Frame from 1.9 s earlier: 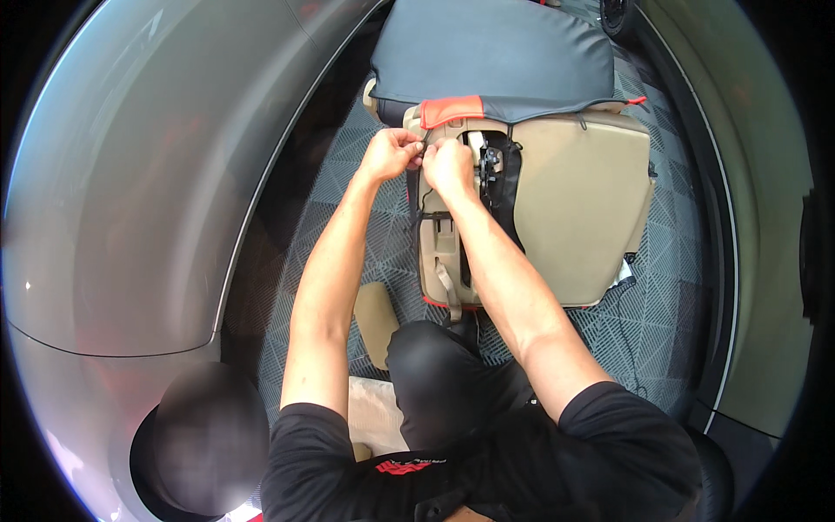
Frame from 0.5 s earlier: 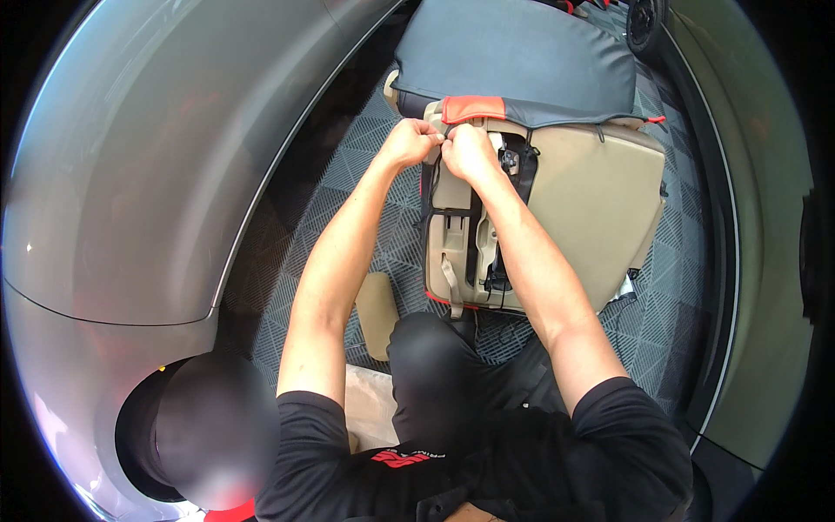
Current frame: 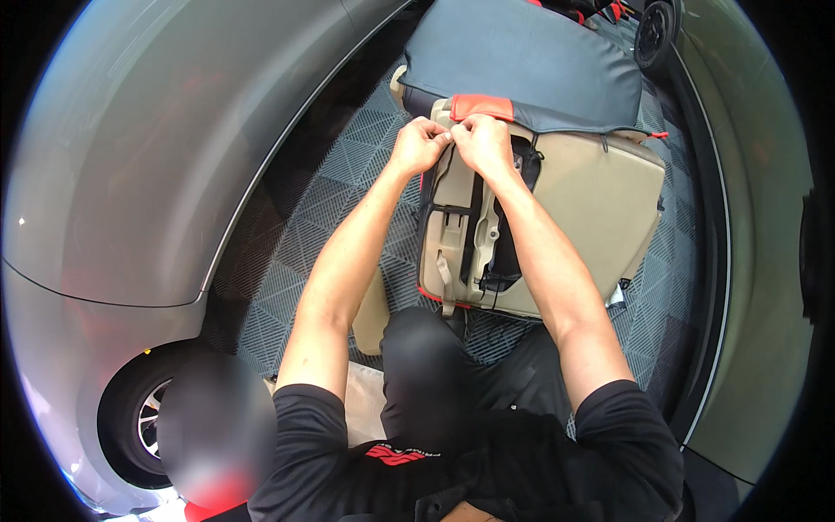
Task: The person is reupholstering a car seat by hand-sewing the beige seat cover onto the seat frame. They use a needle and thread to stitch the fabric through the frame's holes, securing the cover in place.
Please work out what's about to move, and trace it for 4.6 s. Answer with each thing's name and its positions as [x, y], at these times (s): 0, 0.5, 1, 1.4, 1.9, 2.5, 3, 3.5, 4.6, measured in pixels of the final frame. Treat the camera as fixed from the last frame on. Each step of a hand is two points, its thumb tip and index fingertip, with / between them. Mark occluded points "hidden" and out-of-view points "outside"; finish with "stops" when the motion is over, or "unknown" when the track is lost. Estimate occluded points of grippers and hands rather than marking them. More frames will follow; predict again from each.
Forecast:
thin black cord: [449, 140] [453, 135] [466, 126] [465, 129] [450, 127] [452, 128] [447, 141] stops
left hand: [448, 135]/[442, 134] [456, 136]/[449, 139] [465, 136]/[461, 133] [461, 137]/[457, 137] [454, 130]/[449, 130] [445, 115]/[444, 128] [478, 100]/[472, 95] [480, 100]/[471, 97] [476, 106]/[465, 98]
right hand: [454, 130]/[462, 132] [454, 129]/[466, 136] [468, 103]/[469, 113] [455, 112]/[462, 128] [441, 110]/[450, 121] [457, 137]/[455, 144] [516, 122]/[515, 116] [501, 99]/[506, 89] [498, 116]/[500, 89]

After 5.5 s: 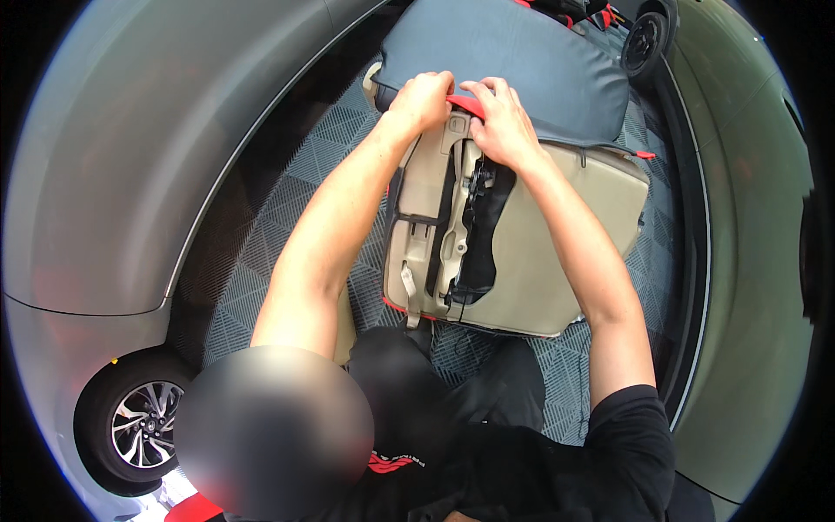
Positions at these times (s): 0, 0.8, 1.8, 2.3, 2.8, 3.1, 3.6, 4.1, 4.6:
thin black cord: hidden hidden [490, 347] [490, 347] [490, 347] [481, 329] [539, 318] [575, 282] [591, 264]
left hand: [445, 101]/[444, 92] [444, 106]/[446, 95] [410, 173]/[386, 139] [403, 182]/[383, 160] [386, 191]/[363, 173] [371, 237]/[362, 221] [414, 228]/[416, 213] [535, 230]/[533, 208] [564, 154]/[570, 143]
right hand: [480, 116]/[469, 94] [455, 118]/[459, 115] [564, 397]/[568, 396] [619, 426]/[614, 426] [567, 366]/[568, 370] [467, 323]/[466, 326] [565, 261]/[559, 283] [641, 192]/[621, 201] [615, 196]/[608, 173]

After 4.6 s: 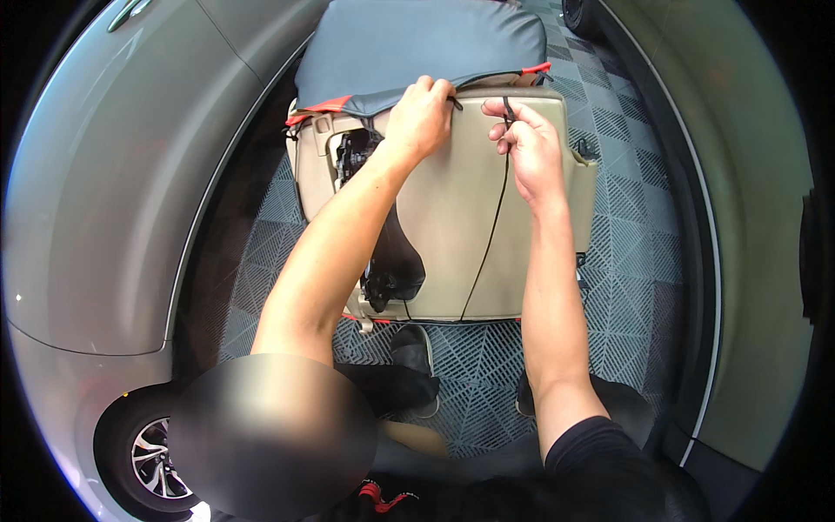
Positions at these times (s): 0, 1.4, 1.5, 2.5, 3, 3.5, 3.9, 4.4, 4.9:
thin black cord: [498, 209] [433, 92] [428, 95] [464, 195] [453, 199] [457, 240] [459, 245] [455, 203] [455, 200]
left hand: [444, 105]/[448, 91] [427, 71]/[424, 81] [427, 71]/[424, 78] [443, 95]/[434, 90] [438, 85]/[433, 83] [441, 146]/[446, 140] [452, 187]/[453, 180] [465, 199]/[463, 190] [414, 136]/[412, 132]
right hand: [504, 119]/[486, 99] [439, 92]/[440, 92] [437, 95]/[435, 93] [448, 97]/[456, 72] [458, 90]/[462, 77] [485, 96]/[480, 87] [483, 96]/[481, 90] [446, 123]/[449, 130] [441, 139]/[444, 146]

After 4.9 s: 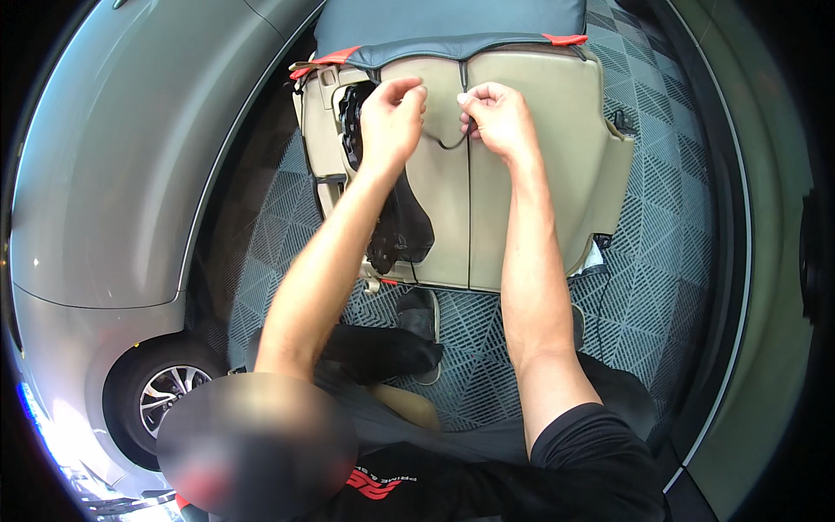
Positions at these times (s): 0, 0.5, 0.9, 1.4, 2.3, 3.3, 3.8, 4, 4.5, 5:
left hand: [426, 91]/[425, 86] [465, 89]/[452, 95] [462, 92]/[457, 94] [462, 94]/[452, 90] [459, 93]/[455, 103] [456, 96]/[453, 99] [460, 95]/[456, 92] [463, 97]/[457, 97] [471, 95]/[469, 100] [468, 95]/[467, 99]
right hand: [458, 96]/[462, 103] [466, 111]/[466, 114] [488, 96]/[490, 102] [473, 93]/[464, 98] [473, 97]/[471, 90] [480, 94]/[483, 82] [468, 96]/[473, 97] [471, 92]/[478, 96] [507, 72]/[505, 65] [465, 78]/[465, 88]

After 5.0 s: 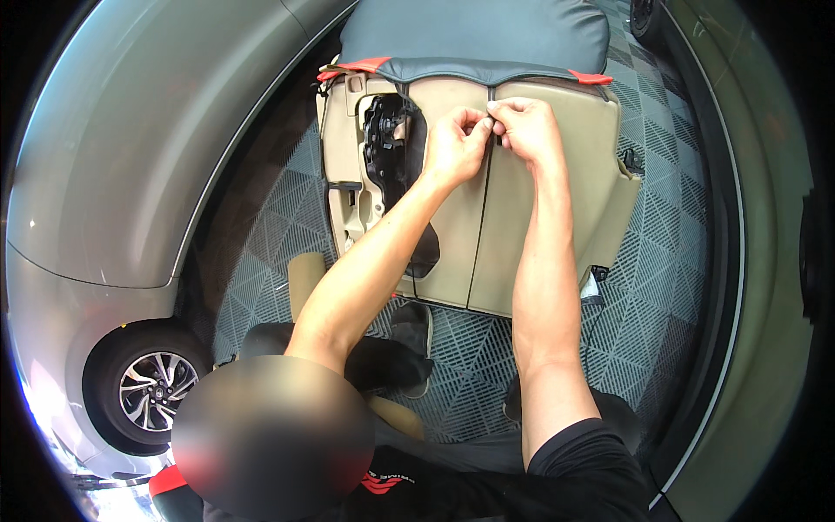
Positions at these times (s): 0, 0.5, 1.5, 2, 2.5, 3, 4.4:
right hand: [490, 103]/[488, 112] [493, 101]/[496, 116] [493, 107]/[504, 114] [494, 104]/[501, 112] [495, 95]/[500, 113] [502, 124]/[500, 118] [507, 87]/[503, 89]

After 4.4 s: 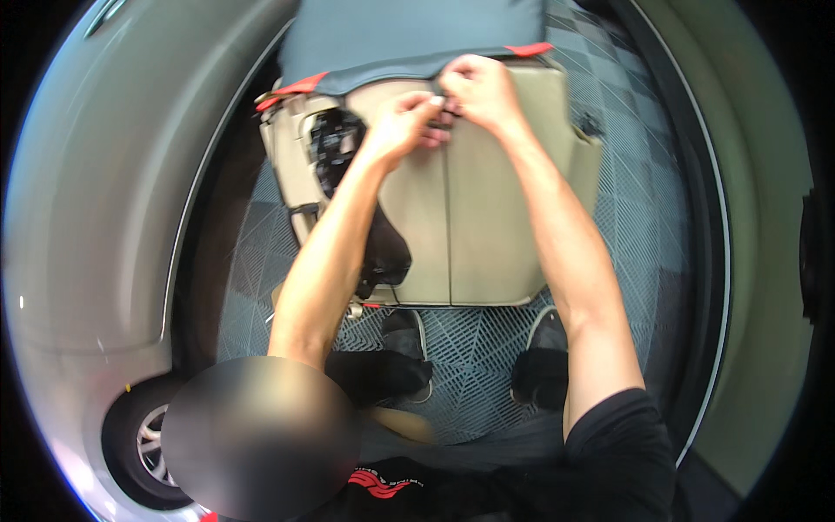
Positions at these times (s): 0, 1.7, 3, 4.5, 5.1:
beige car seat with grey and red cover: [424, 141] [487, 177] [498, 152] stops
thin black cord: [447, 189] [423, 203] stops
thin black cord: hidden [562, 294] [575, 252] [646, 162] [582, 153]
left hand: [439, 100]/[443, 106] [533, 66]/[504, 47] [513, 70]/[510, 44] [495, 32]/[490, 39] [507, 37]/[499, 46]
right hand: [443, 78]/[441, 81] [557, 250]/[550, 255] [567, 246]/[563, 252] [658, 38]/[642, 54] [580, 123]/[590, 129]

